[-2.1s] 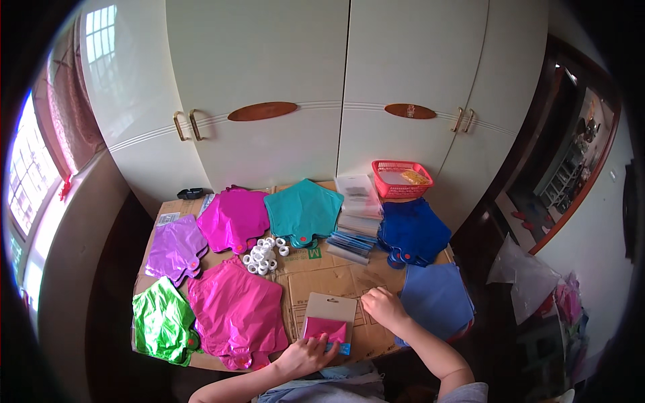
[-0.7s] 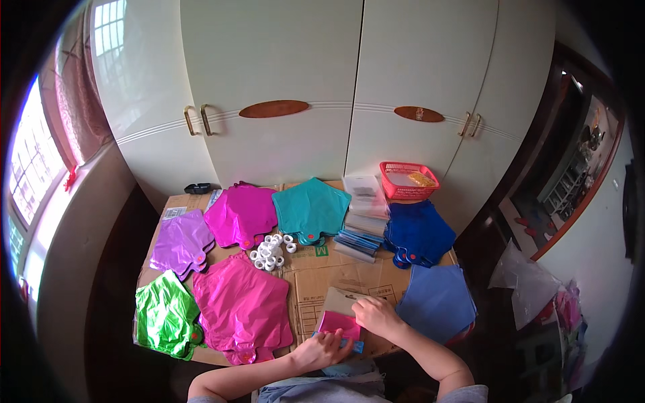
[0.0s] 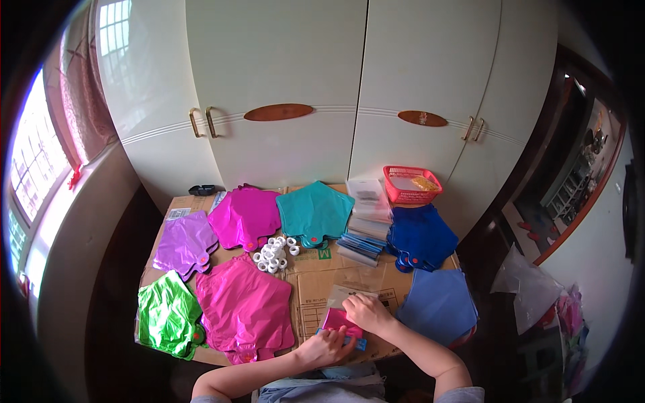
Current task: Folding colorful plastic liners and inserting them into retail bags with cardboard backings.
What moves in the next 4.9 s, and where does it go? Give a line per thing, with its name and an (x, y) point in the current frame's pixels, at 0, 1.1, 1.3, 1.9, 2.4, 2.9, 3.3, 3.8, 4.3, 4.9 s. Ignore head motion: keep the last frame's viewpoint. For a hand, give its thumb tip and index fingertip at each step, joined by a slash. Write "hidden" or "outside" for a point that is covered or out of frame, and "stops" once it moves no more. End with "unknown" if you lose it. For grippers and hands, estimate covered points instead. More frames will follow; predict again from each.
clear retail bag with card backing and folded pink liners: (348, 317) (346, 303) (350, 302) (344, 288) (342, 288) (339, 285) (337, 288) (335, 291) (329, 289) (333, 286)
left hand: (340, 348)/(355, 336) (340, 334)/(353, 320) (342, 335)/(356, 318) (328, 325)/(341, 311) (312, 314)/(316, 314) (312, 313)/(313, 316) (321, 316)/(321, 309) (321, 321)/(323, 315) (317, 318)/(319, 312) (318, 320)/(318, 314)
right hand: (350, 308)/(350, 307) (368, 295)/(377, 276) (378, 308)/(370, 296) (359, 317)/(357, 301) (360, 319)/(353, 309) (355, 320)/(351, 315) (352, 318)/(349, 312) (348, 314)/(349, 309) (359, 309)/(350, 313) (348, 315)/(348, 309)

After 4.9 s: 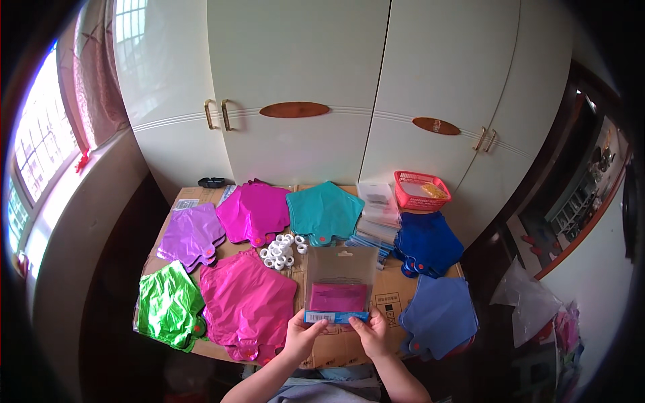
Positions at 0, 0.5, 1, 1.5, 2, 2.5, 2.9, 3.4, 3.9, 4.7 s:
clear retail bag with card backing and folded pink liners: (340, 286) (341, 301) (344, 301) (337, 303) (342, 293) (343, 289) (337, 296) (330, 309) (329, 309) (329, 323)
left hand: (322, 319)/(322, 313) (325, 326)/(326, 324) (328, 329)/(329, 327) (325, 329)/(324, 325) (326, 331)/(324, 325) (324, 326)/(321, 322) (321, 324)/(313, 310) (306, 333)/(300, 321) (304, 336)/(299, 324) (301, 341)/(300, 329)
right hand: (353, 316)/(353, 310) (357, 308)/(356, 295) (353, 304)/(354, 290) (358, 308)/(350, 303) (353, 311)/(351, 298) (349, 313)/(349, 299) (340, 322)/(339, 312) (369, 295)/(363, 288) (368, 292)/(371, 289) (369, 304)/(364, 300)

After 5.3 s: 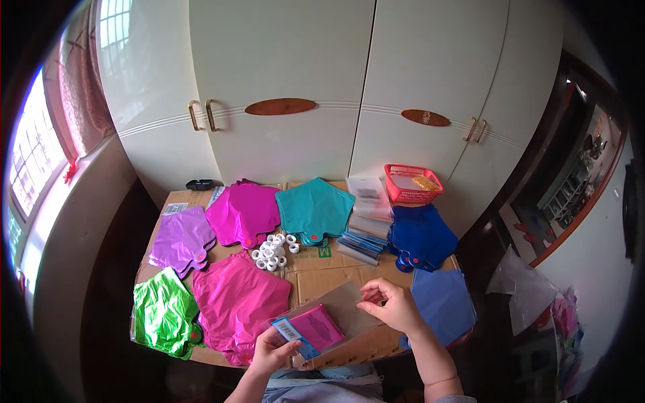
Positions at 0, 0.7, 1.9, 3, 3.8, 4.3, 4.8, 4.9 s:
clear retail bag with card backing and folded pink liners: (324, 320) (325, 316) (331, 342) (325, 337) (342, 303) (332, 299) stops
left hand: (298, 341)/(297, 329) (304, 346)/(304, 345) (285, 349)/(294, 357) (282, 350)/(288, 353) (308, 343)/(296, 321) (319, 341)/(326, 328) stops
right hand: (359, 304)/(364, 291) (351, 307)/(357, 294) (374, 324)/(363, 326) (379, 313)/(362, 305) (366, 285)/(361, 282) (347, 297)/(336, 290) (355, 303)/(342, 296) (355, 303)/(343, 296)

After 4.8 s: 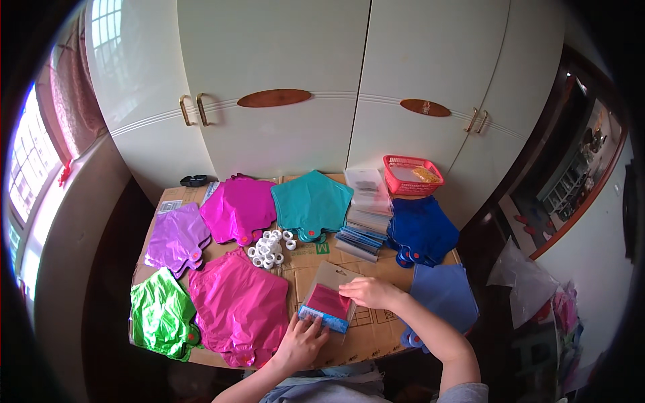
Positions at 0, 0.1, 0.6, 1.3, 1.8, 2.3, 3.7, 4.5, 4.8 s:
thin clear straw: hidden hidden hidden (375, 214) (342, 334) hidden (345, 284) stops
left hand: (317, 342)/(326, 328) (316, 342)/(326, 328) (323, 334)/(332, 318) (323, 326)/(324, 319) (321, 327)/(323, 320) (325, 327)/(326, 318) (338, 331)/(330, 300) (344, 342)/(344, 335) (347, 337)/(344, 334)
right hand: (355, 300)/(341, 292) (355, 300)/(342, 293) (385, 220)/(381, 218) (387, 227)/(386, 222) (342, 354)/(341, 349) (347, 344)/(348, 325) (346, 303)/(342, 291) (344, 311)/(339, 292) (343, 311)/(339, 292)

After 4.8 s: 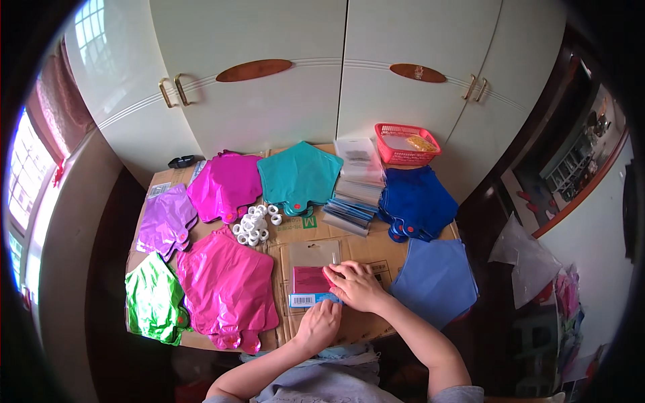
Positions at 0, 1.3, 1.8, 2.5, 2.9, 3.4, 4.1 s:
clear retail bag with card backing and folded pink liners: (315, 274) (311, 277) (309, 277) (312, 276) (323, 280) (514, 251) hidden
left hand: (337, 317)/(334, 314) (293, 334)/(300, 325) (294, 315)/(292, 311) (301, 302)/(282, 292) (301, 308)/(296, 302) (301, 336)/(299, 324) (238, 357)/(250, 359)
right hand: (332, 290)/(328, 269) (332, 295)/(331, 289) (337, 317)/(341, 301) (336, 297)/(341, 279) (344, 309)/(338, 300) (520, 277)/(523, 270) (456, 293)/(463, 283)

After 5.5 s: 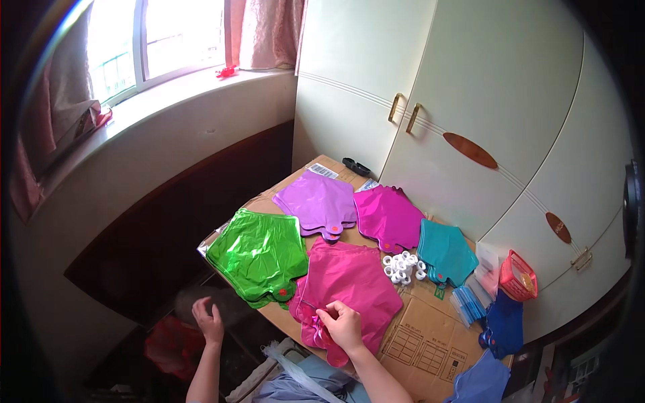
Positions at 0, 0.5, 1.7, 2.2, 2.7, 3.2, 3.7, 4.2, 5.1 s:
pink star-shaped foil liner: (347, 292) (356, 291) (444, 348) (453, 352) (469, 345) stops
light blue star-shaped liner: (482, 383) (482, 383) (482, 383) (482, 387) (482, 390) (482, 390) outside (513, 316) (506, 319)
dark blue star-shaped foil liner: (505, 322) (505, 322) (505, 322) (505, 322) (505, 322) (505, 322) (505, 322) (505, 322) (492, 318)
left hand: (215, 307)/(209, 300) (310, 321)/(311, 310) (394, 348)/(410, 335) (424, 343)/(434, 329) (452, 382)/(467, 379) (451, 383)/(459, 381) (450, 381)/(457, 380) (470, 347)/(478, 340) (478, 328)/(489, 318)
right hand: (318, 310)/(323, 311) (338, 300)/(337, 299) (390, 371)/(395, 363) (451, 388)/(460, 384) (458, 386)/(461, 389) (469, 386)/(466, 391) outside (501, 329)/(499, 329) (486, 322)/(487, 323)

